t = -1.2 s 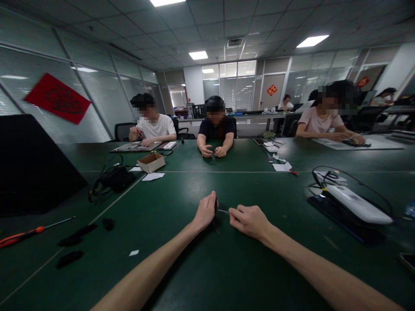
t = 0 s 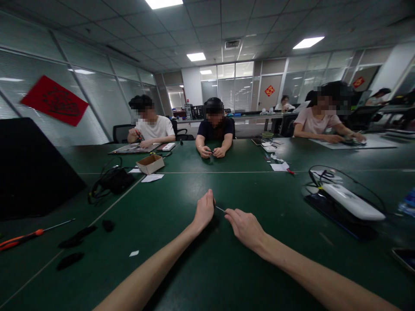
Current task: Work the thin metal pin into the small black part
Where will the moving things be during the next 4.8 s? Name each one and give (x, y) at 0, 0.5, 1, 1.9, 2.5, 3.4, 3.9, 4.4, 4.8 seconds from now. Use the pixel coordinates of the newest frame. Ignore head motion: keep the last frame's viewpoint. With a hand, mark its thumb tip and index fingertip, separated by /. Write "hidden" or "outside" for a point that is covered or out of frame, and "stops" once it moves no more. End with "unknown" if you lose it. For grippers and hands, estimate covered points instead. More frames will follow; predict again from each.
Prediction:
small black plastic part: (214, 204) (220, 210) (212, 202) stops
thin metal pin tool with black handle: (226, 212) (232, 199) (228, 206) (226, 209) (225, 206) (226, 210) stops
right hand: (229, 217)/(225, 212) (234, 204)/(230, 203) (230, 209)/(227, 208) (230, 211)/(226, 212) (229, 211)/(225, 205) (230, 213)/(227, 212) stops

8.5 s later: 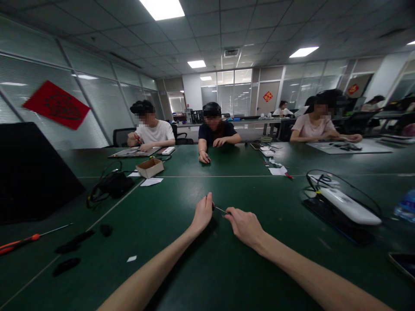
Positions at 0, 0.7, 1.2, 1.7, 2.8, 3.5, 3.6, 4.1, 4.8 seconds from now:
left hand: (210, 195)/(214, 206) (212, 195)/(214, 206) (212, 196)/(214, 206) (213, 196)/(214, 206) (218, 200)/(218, 208) (217, 200)/(218, 208) stops
right hand: (229, 217)/(227, 213) (229, 216)/(228, 213) (229, 216)/(227, 214) (229, 216)/(227, 214) (231, 209)/(230, 209) stops

